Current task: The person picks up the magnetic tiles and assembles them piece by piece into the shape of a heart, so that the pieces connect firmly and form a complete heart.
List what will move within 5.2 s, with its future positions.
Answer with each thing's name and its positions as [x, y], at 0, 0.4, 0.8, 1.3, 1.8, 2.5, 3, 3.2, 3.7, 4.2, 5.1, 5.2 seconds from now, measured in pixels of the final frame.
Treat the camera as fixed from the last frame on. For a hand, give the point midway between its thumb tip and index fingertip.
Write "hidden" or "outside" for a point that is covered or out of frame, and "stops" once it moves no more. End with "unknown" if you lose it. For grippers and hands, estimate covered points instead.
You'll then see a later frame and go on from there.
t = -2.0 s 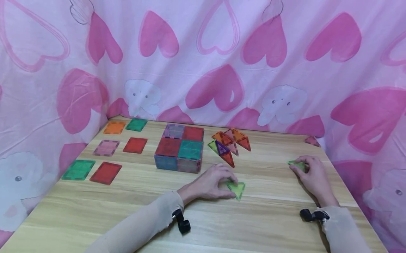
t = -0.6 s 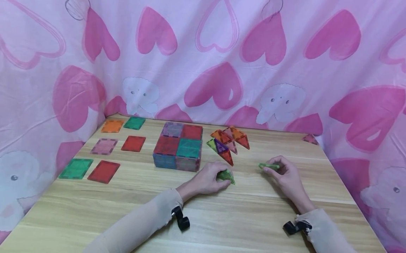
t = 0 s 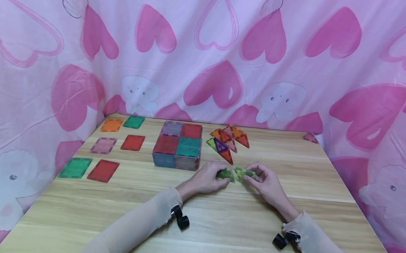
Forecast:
lime green triangular tile: [226, 174] [226, 174] [225, 174] [226, 174] [226, 174] [226, 174] [226, 175] [225, 175] [226, 174] [226, 174] [226, 189] [225, 191]
lime green triangular tile: [242, 173] [238, 176] [236, 177] [239, 177] [239, 177] [238, 177] [239, 177] [239, 177] [239, 177] [239, 177] [239, 190] [238, 191]
pink triangular tile: [310, 137] [310, 137] [310, 137] [310, 137] [310, 137] [309, 138] [306, 148] [305, 150] [275, 165] [252, 182] [252, 195] [251, 195]
left hand: [232, 178] [232, 178] [232, 178] [232, 177] [232, 178] [233, 178] [232, 178] [232, 179] [232, 179] [233, 177] [230, 159] [219, 150]
right hand: [246, 176] [241, 179] [249, 172] [286, 148] [308, 143] [305, 143] [303, 148] [302, 148] [275, 168] [251, 186] [253, 199] [253, 200]

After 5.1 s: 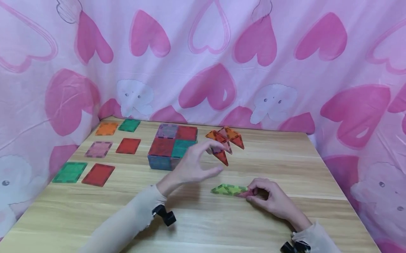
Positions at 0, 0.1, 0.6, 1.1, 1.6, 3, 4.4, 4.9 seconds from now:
red square tile: [98, 175] [98, 175] [98, 175] [104, 170] [105, 172] [170, 163] [215, 180] [215, 179]
left hand: [225, 159] [213, 151] [137, 145] [117, 163] [115, 170] [172, 161] [217, 181] [217, 181]
right hand: [248, 199] [248, 200] [248, 199] [248, 199] [247, 198] [247, 202] [257, 179] [243, 164]

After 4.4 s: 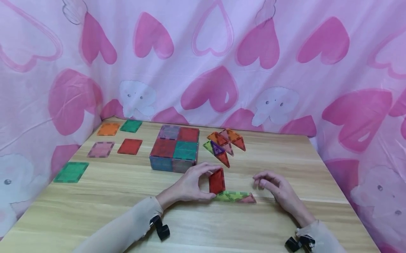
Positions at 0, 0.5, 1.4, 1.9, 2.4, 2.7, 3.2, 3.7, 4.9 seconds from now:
green, purple and red triangle tile strip: [217, 151] [217, 151] [218, 152] [234, 164] [237, 172] stops
left hand: [219, 183] [219, 182] [219, 182] [219, 182] [220, 183] [222, 182] [175, 130] [141, 133] [134, 145]
right hand: [259, 181] [244, 166] [232, 164] [250, 171] [252, 177] stops

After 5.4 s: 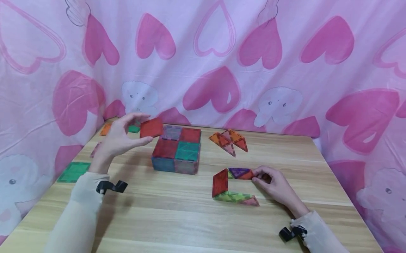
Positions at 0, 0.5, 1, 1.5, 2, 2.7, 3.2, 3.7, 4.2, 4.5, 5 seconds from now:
red square tile: [152, 128] [213, 153] [240, 178] [239, 179] stops
green square tile: [74, 172] [74, 172] [74, 172] [74, 172] [74, 172] [74, 172] [74, 172] [74, 172] [80, 174] [88, 175] [93, 177]
left hand: [150, 127] [213, 153] [241, 178] [242, 179] [227, 149] [179, 125] [129, 133] [89, 155] [89, 169] [92, 175] [95, 176]

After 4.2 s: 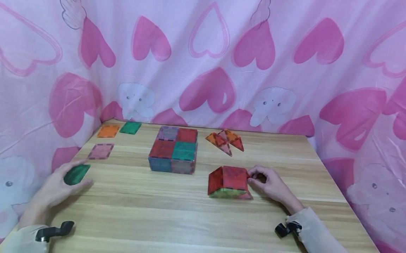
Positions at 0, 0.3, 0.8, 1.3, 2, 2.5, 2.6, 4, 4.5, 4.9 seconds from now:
green, purple and red triangle tile strip: hidden hidden hidden hidden hidden hidden hidden hidden [236, 171] [238, 182]
red square tile: [235, 178] [235, 178] [235, 178] [235, 178] [235, 178] [235, 178] [235, 178] [234, 178] [239, 187] [238, 197]
green square tile: [77, 174] [85, 175] [90, 177] [106, 168] [177, 165] [240, 173] [245, 175] [250, 182] [254, 184] [257, 185]
left hand: [86, 170] [90, 176] [92, 177] [103, 168] [177, 166] [243, 172] [249, 172] [217, 184] [223, 180] [221, 185]

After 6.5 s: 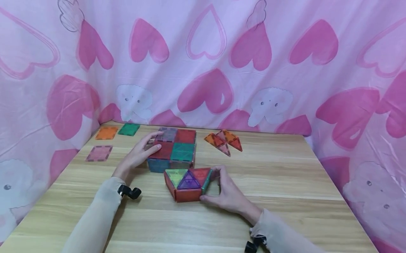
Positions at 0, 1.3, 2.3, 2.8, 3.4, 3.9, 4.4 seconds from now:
red square tile: [170, 186] [149, 172] stops
green, purple and red triangle tile strip: [188, 179] [167, 170] stops
red square tile: [188, 195] [165, 186] stops
green square tile: [207, 183] [185, 178] stops
orange, red and pink triangle tile strip: [218, 141] [217, 142] [234, 165] [236, 173] [234, 176] stops
pink square tile: [99, 153] [99, 153] [99, 153] [99, 153] [101, 152] [105, 150] [121, 132]
left hand: [160, 138] [160, 138] [159, 139] [127, 139] [103, 149] [109, 146] [123, 129]
right hand: [206, 185] [229, 147] [242, 171] [246, 179] stops

